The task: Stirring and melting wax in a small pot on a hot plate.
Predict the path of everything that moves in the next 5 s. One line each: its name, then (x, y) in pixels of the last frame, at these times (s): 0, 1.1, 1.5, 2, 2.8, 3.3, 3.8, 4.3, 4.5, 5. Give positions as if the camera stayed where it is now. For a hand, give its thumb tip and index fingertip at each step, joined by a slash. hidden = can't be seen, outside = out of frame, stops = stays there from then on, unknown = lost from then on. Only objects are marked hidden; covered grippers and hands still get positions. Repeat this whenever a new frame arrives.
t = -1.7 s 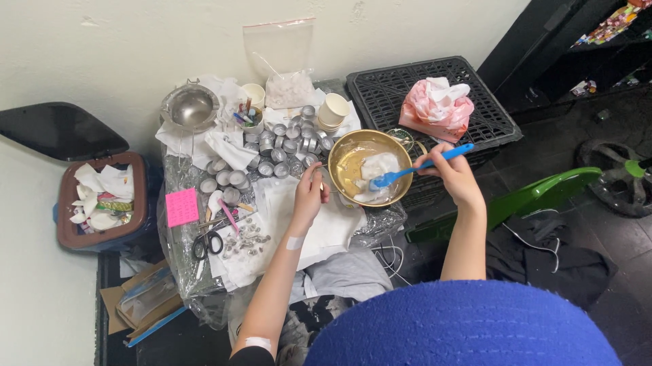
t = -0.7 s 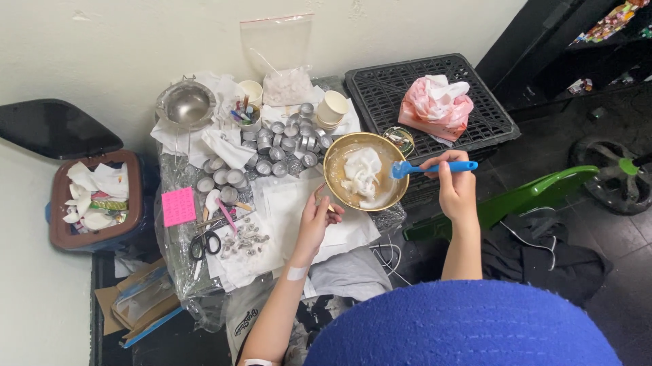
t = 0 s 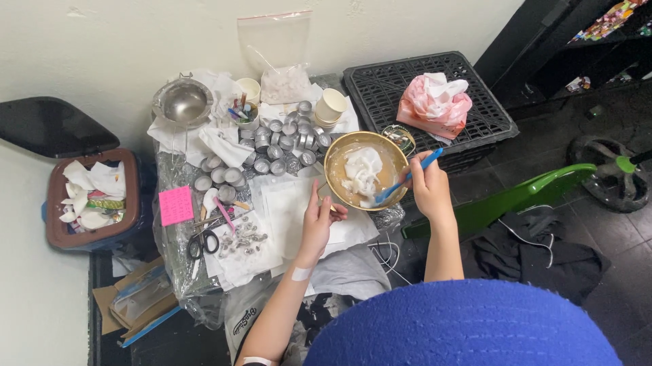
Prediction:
blue silicone spatula: (409, 176) (407, 201) (411, 198) (402, 194) (399, 191) (395, 191) (401, 191) (397, 191) (410, 194) (417, 199)
left hand: (328, 199)/(318, 181) (335, 205)/(331, 184) (337, 207)/(331, 187) (337, 207)/(332, 186) (337, 207)/(330, 186) (337, 208)/(330, 187) (336, 207)/(331, 186) (328, 202)/(320, 182) (321, 198)/(322, 185) (327, 194)/(332, 188)
right hand: (413, 159)/(412, 164) (410, 196)/(411, 196) (420, 199)/(422, 197) (407, 197)/(408, 197) (403, 192)/(403, 193) (397, 195)/(399, 194) (405, 195)/(406, 194) (398, 198)/(401, 197) (410, 195)/(410, 195) (424, 197)/(422, 196)

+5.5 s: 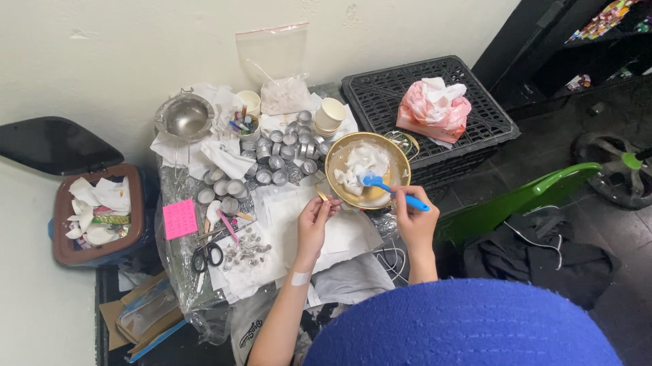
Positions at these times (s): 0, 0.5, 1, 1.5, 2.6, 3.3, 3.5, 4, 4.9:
blue silicone spatula: (395, 193) (393, 198) (392, 204) (391, 199) (399, 199) (383, 208) (389, 196) (393, 195) (383, 206)
right hand: (397, 192)/(396, 192) (395, 196)/(393, 195) (395, 204)/(395, 198) (392, 200)/(393, 194) (400, 198)/(404, 198) (386, 205)/(390, 211) (387, 194)/(392, 196) (391, 194)/(396, 193) (385, 207)/(386, 209)

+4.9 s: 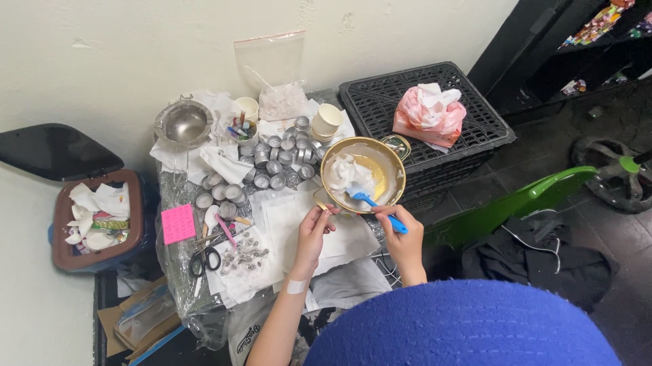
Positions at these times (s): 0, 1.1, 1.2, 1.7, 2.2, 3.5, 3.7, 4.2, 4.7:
blue silicone spatula: (379, 210) (379, 191) (385, 196) (394, 215) (374, 186) (387, 178) (384, 195) (389, 206) (414, 194)
right hand: (381, 211)/(382, 213) (379, 189)/(377, 189) (393, 193)/(387, 194) (409, 211)/(399, 219) (373, 187)/(371, 185) (398, 172)/(390, 178) (393, 183)/(384, 195) (406, 193)/(393, 208) (428, 180)/(417, 194)

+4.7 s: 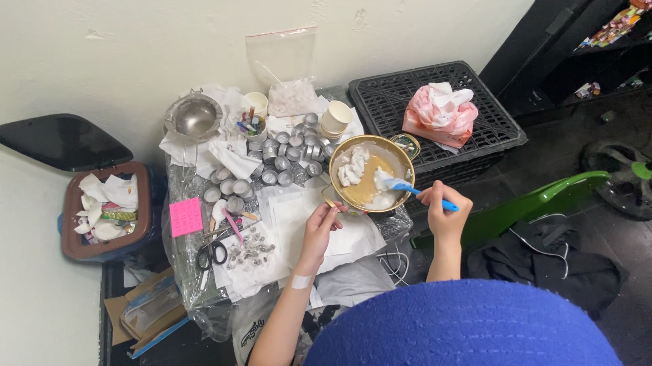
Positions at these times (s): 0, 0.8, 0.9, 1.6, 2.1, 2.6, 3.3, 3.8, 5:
blue silicone spatula: (421, 194) (412, 206) (408, 211) (403, 210) (410, 206) (411, 208) (400, 198) (385, 178) (415, 174)
right hand: (436, 181)/(424, 194) (426, 191)/(413, 204) (421, 194)/(411, 213) (415, 193)/(405, 213) (426, 188)/(413, 206) (429, 188)/(415, 209) (412, 183)/(400, 197) (389, 173)/(384, 178) (425, 168)/(422, 170)

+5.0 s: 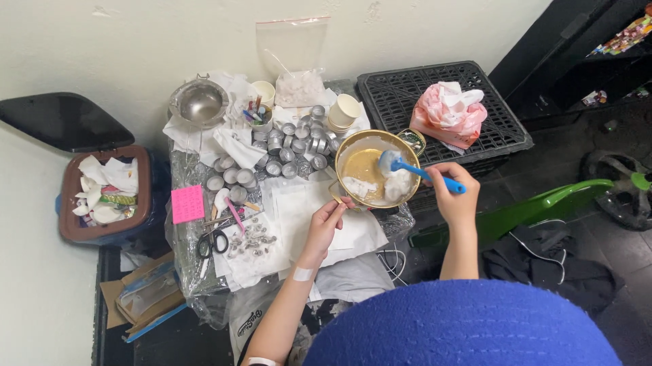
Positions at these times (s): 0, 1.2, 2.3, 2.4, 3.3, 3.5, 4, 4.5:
blue silicone spatula: (423, 174) (436, 167) (422, 159) (422, 158) (408, 182) (402, 182) (388, 196) (394, 208)
right hand: (433, 169)/(431, 170) (430, 173)/(433, 165) (413, 163)/(418, 155) (411, 160)/(416, 153) (418, 164)/(412, 176) (401, 184)/(404, 180) (384, 195)/(396, 199) (394, 199)/(405, 209)

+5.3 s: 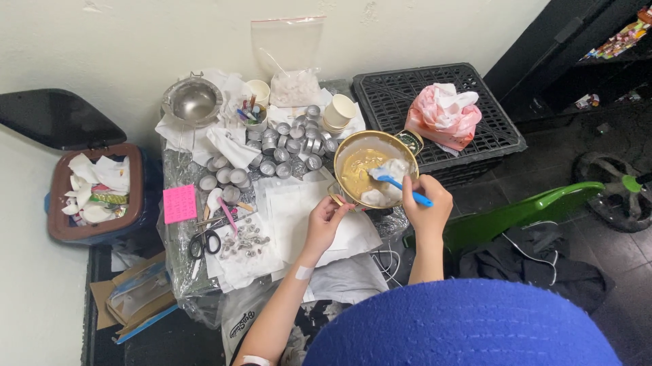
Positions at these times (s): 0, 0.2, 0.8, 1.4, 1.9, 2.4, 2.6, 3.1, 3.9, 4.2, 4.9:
blue silicone spatula: (403, 189) (391, 202) (386, 195) (386, 190) (396, 206) (377, 190) (398, 183) (374, 200) (385, 185) (388, 206) (377, 203)
right hand: (404, 178)/(413, 190) (395, 191)/(404, 202) (384, 189)/(395, 196) (384, 190)/(391, 193) (397, 197)/(405, 206) (373, 184)/(384, 192) (395, 177)/(405, 186) (373, 191)/(382, 201) (383, 180)/(394, 189) (392, 196)/(401, 205) (376, 197)/(386, 206)

